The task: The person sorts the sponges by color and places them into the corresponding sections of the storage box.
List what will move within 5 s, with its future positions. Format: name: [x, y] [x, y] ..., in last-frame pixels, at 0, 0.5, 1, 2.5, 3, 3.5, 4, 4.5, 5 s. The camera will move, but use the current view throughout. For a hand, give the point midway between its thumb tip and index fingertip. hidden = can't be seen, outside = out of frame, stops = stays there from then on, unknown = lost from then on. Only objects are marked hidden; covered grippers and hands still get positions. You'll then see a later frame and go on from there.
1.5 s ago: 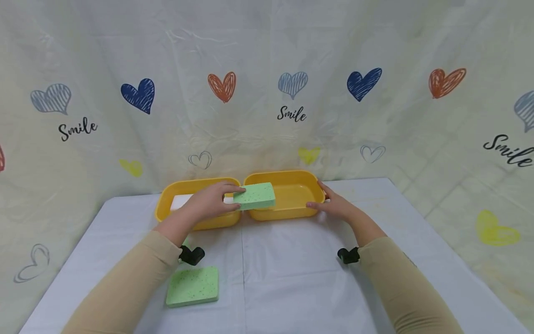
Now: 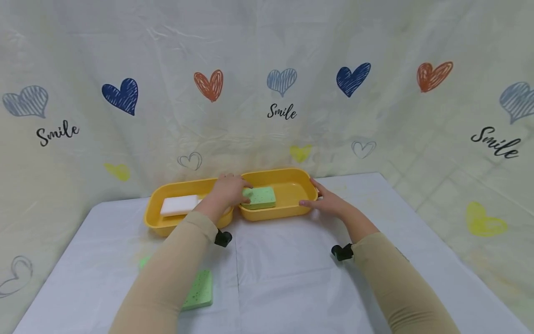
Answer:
green sponge: [146, 263] [146, 263] [146, 263] [156, 262] [157, 255] [170, 230] [223, 203] [268, 190] [291, 191]
left hand: [258, 196] [253, 193] [224, 208] [161, 270] [159, 262] [174, 237] [224, 211] [270, 195] [293, 194]

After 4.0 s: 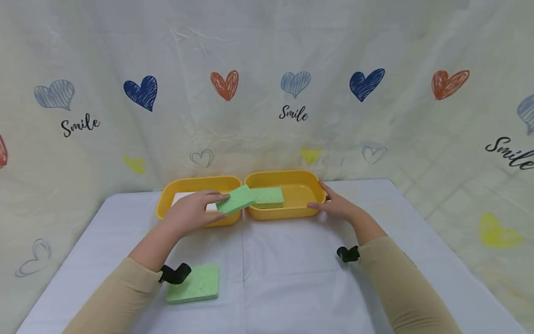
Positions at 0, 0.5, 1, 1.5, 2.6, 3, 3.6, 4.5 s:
green sponge: [235, 199] [278, 190] [300, 191] stops
left hand: [234, 208] [279, 195] [302, 195] [305, 198] [306, 194] [292, 195] [257, 214] [207, 269]

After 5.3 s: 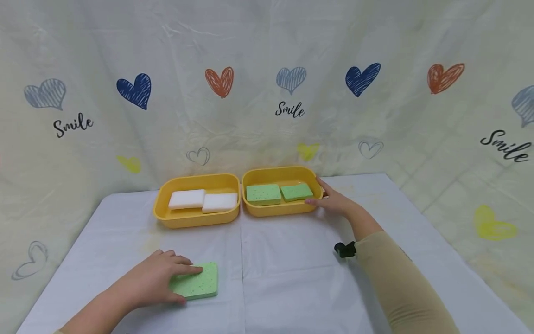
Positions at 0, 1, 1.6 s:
green sponge: [194, 281] [239, 221] [278, 183]
left hand: [201, 289] [246, 225] [285, 188]

